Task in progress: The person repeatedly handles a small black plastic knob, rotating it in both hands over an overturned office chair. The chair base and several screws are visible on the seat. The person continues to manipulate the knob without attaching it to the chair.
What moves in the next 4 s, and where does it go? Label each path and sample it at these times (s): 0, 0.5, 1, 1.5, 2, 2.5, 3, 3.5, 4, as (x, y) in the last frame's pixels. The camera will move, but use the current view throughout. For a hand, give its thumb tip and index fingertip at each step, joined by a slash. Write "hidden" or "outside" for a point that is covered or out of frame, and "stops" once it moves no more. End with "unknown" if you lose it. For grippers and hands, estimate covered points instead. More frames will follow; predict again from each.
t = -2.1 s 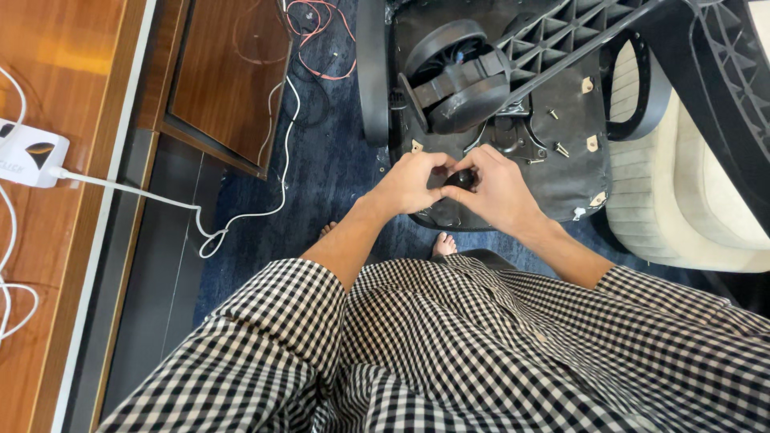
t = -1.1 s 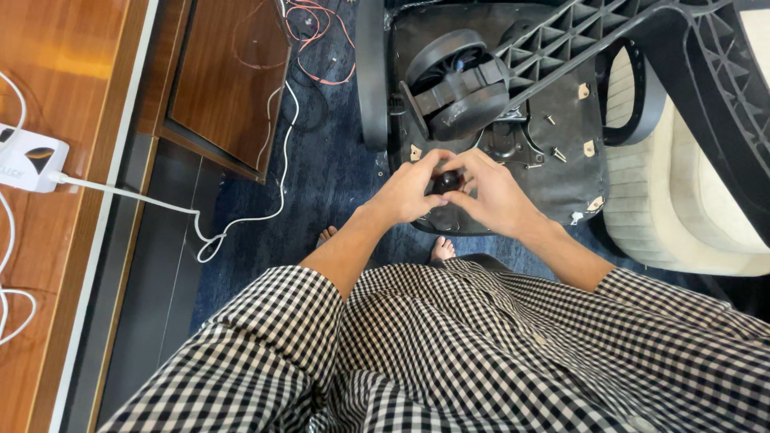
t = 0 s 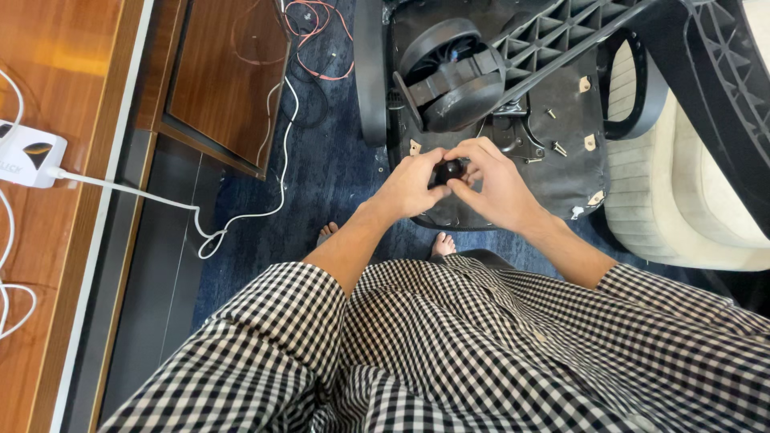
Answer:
left hand: (448, 191)/(449, 164) (449, 185)/(451, 135) (448, 190)/(450, 166) (449, 198)/(449, 162) (452, 197)/(441, 174) (451, 202)/(441, 177) (447, 201)/(436, 177) (442, 197)/(443, 178) (445, 194)/(446, 167)
right hand: (453, 186)/(448, 158) (451, 183)/(450, 152) (451, 188)/(456, 158) (451, 189)/(460, 161) (447, 192)/(458, 166) (445, 190)/(461, 160) (442, 195)/(446, 162) (441, 199)/(450, 168) (446, 195)/(446, 159)

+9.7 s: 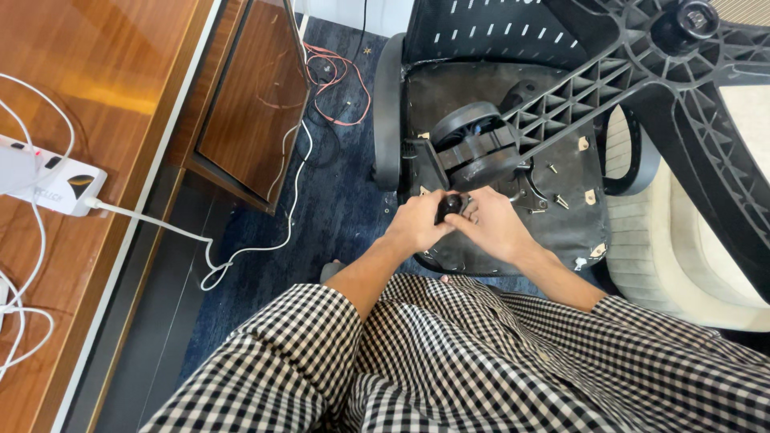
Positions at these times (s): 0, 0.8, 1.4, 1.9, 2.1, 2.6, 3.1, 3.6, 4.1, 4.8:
right hand: (451, 220)/(456, 193) (448, 221)/(453, 205) (450, 216)/(455, 202) (444, 226)/(449, 210) (448, 219)/(452, 204) (445, 218)/(453, 207) (445, 225)/(459, 200) (446, 223)/(457, 200) (446, 226)/(447, 194) (445, 222)/(454, 200)

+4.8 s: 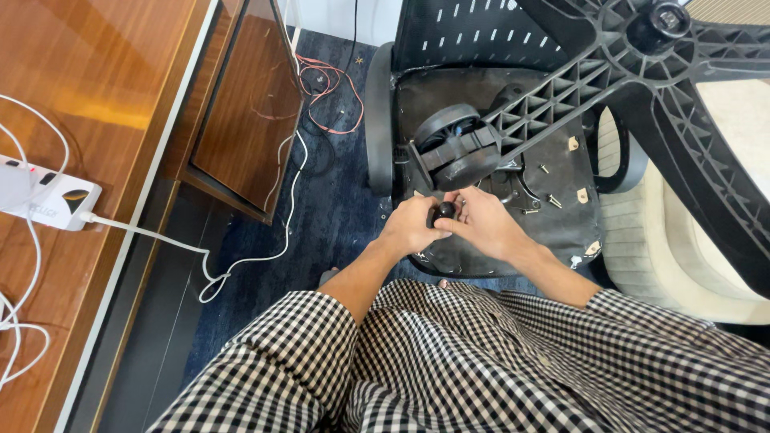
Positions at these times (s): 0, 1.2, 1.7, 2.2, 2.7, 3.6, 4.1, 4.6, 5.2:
right hand: (441, 225)/(450, 202) (441, 218)/(449, 200) (437, 223)/(441, 209) (436, 226)/(450, 224) (437, 227)/(443, 213) (436, 225)/(443, 210) (436, 227)/(438, 204) (440, 223)/(442, 215) (442, 230)/(446, 214)

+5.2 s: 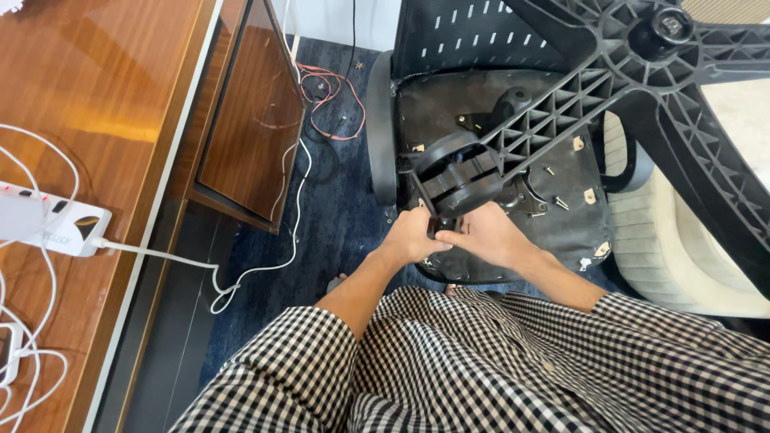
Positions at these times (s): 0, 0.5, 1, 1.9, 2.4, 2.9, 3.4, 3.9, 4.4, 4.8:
left hand: (447, 247)/(439, 222) (446, 244)/(435, 223) (445, 242)/(435, 221) (448, 239)/(436, 206) (448, 237)/(436, 213) (447, 234)/(442, 213) (447, 233)/(439, 214) (449, 235)/(444, 213) (450, 235)/(437, 204) (449, 238)/(433, 206)

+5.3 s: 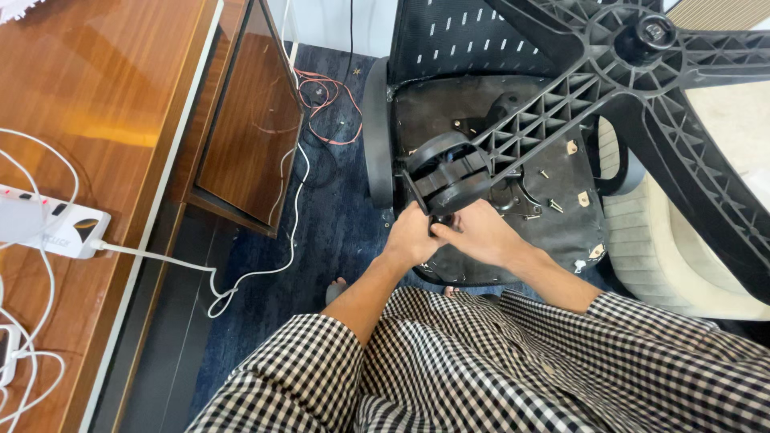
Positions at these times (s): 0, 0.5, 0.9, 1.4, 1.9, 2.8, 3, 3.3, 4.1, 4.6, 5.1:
left hand: (449, 237)/(444, 211) (448, 244)/(440, 217) (446, 236)/(431, 215) (445, 245)/(429, 220) (444, 244)/(437, 225) (443, 248)/(432, 222) (444, 242)/(434, 216) (442, 241)/(432, 226) (445, 244)/(436, 221) (443, 246)/(427, 225) (448, 251)/(432, 213)

